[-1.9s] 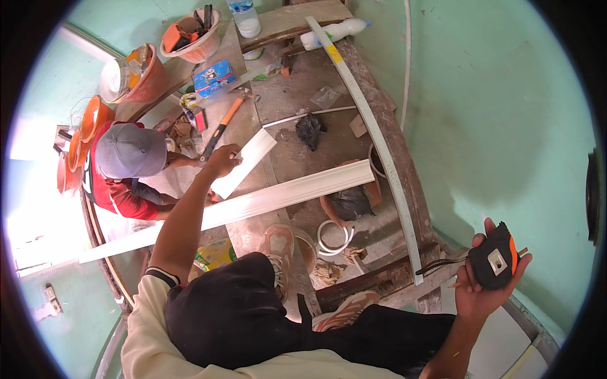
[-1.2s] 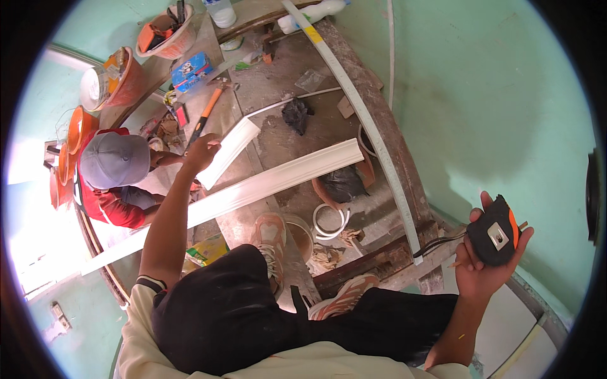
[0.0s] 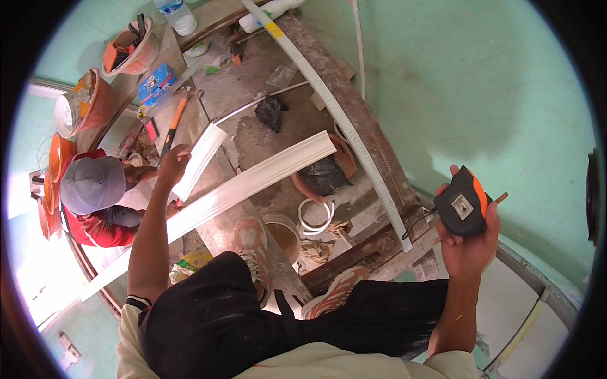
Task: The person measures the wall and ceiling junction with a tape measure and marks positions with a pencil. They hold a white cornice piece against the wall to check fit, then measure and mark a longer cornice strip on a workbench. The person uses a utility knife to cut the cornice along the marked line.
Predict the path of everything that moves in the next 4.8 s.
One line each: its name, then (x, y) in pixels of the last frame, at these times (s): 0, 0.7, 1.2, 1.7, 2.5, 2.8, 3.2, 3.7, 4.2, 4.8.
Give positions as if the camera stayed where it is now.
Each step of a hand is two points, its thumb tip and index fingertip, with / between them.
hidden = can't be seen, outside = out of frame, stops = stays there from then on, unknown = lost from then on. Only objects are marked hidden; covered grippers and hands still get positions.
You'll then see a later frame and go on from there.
black and orange tape measure: (462, 204) (406, 166) (396, 178) (399, 181) (395, 182) (395, 182) (395, 182) (395, 182) (403, 176) (272, 203)
brown pencil: (500, 199) hidden hidden hidden (408, 165) (404, 162) (403, 162) (410, 181) (372, 181) (295, 182)
left hand: (188, 155)/(189, 147) (188, 161)/(185, 150) (188, 181)/(188, 173) (186, 170)/(188, 162) (162, 118)/(154, 105) (164, 115)/(156, 105) (165, 114)/(157, 105) (177, 141)/(172, 130) (283, 222)/(288, 204) (271, 195)/(280, 185)
right hand: (499, 200)/(459, 170) (393, 174)/(410, 166) (393, 187)/(404, 171) (394, 188)/(410, 168) (404, 167)/(408, 163) (401, 163)/(403, 158) (400, 162)/(403, 158) (400, 194)/(414, 180) (399, 185)/(415, 171) (281, 209)/(286, 193)

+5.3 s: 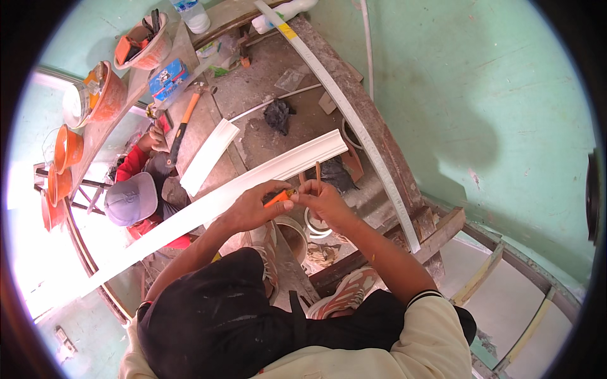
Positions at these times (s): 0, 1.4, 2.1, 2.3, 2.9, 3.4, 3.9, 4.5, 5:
black and orange tape measure: (276, 199) (215, 196) stops
brown pencil: (318, 173) (357, 128) (361, 123) (356, 124) (353, 123) (345, 116) stops
left hand: (291, 207)/(286, 187) (221, 194)/(221, 193) stops
right hand: (296, 196)/(300, 197) (340, 135)/(341, 136) (347, 115)/(340, 124) (335, 125)/(333, 129) (333, 129)/(331, 126) (329, 132)/(330, 132) stops

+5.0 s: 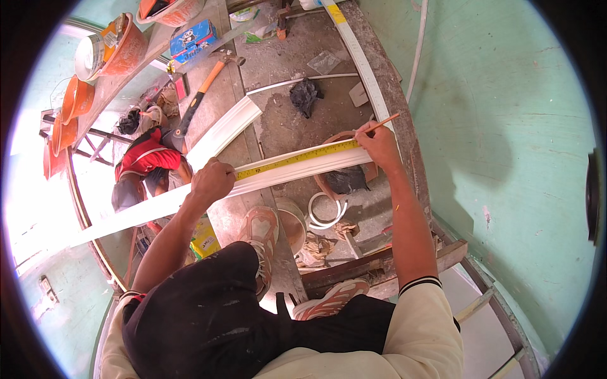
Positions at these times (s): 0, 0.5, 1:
brown pencil: (380, 124) (381, 124) (406, 130)
right hand: (357, 135)/(359, 134) (358, 135)/(360, 134) (386, 125)/(382, 128)

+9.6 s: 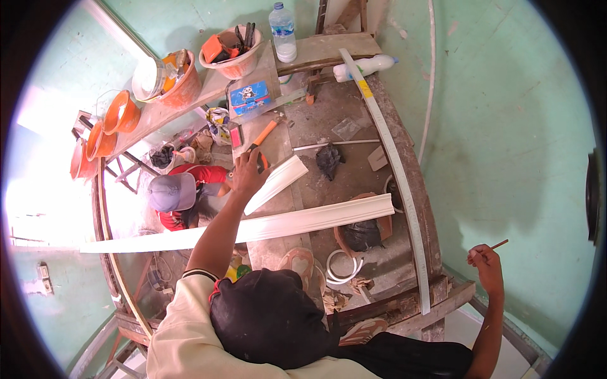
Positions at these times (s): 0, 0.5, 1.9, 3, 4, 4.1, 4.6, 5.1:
brown pencil: (492, 247) (492, 248) (469, 221) hidden hidden hidden hidden hidden
long white cornice strip: (243, 230) (243, 230) (243, 230) (243, 230) (243, 230) (243, 230) (243, 230) (280, 224)
left hand: (269, 171)/(257, 147) (269, 171)/(257, 148) (235, 139)/(223, 134) (231, 138)/(223, 136) (412, 132)/(415, 126) (402, 160)/(398, 157) (383, 220)/(383, 226) (362, 203)/(364, 203)
right hand: (474, 252)/(472, 255) (473, 252)/(471, 257) (466, 230)/(459, 239) (541, 356)/(521, 376) (441, 261)/(443, 257) (429, 260)/(433, 255) (427, 255)/(432, 252) (427, 253)/(431, 253)

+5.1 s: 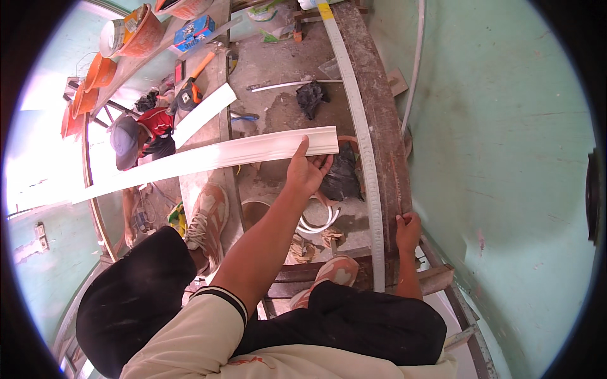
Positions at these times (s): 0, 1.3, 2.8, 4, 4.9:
thin hacksaw blade: (399, 197) (349, 148) (321, 144) (331, 155) (330, 152)
right hand: (399, 216)/(404, 216) (360, 187)/(361, 175) (350, 182)/(349, 171) stops

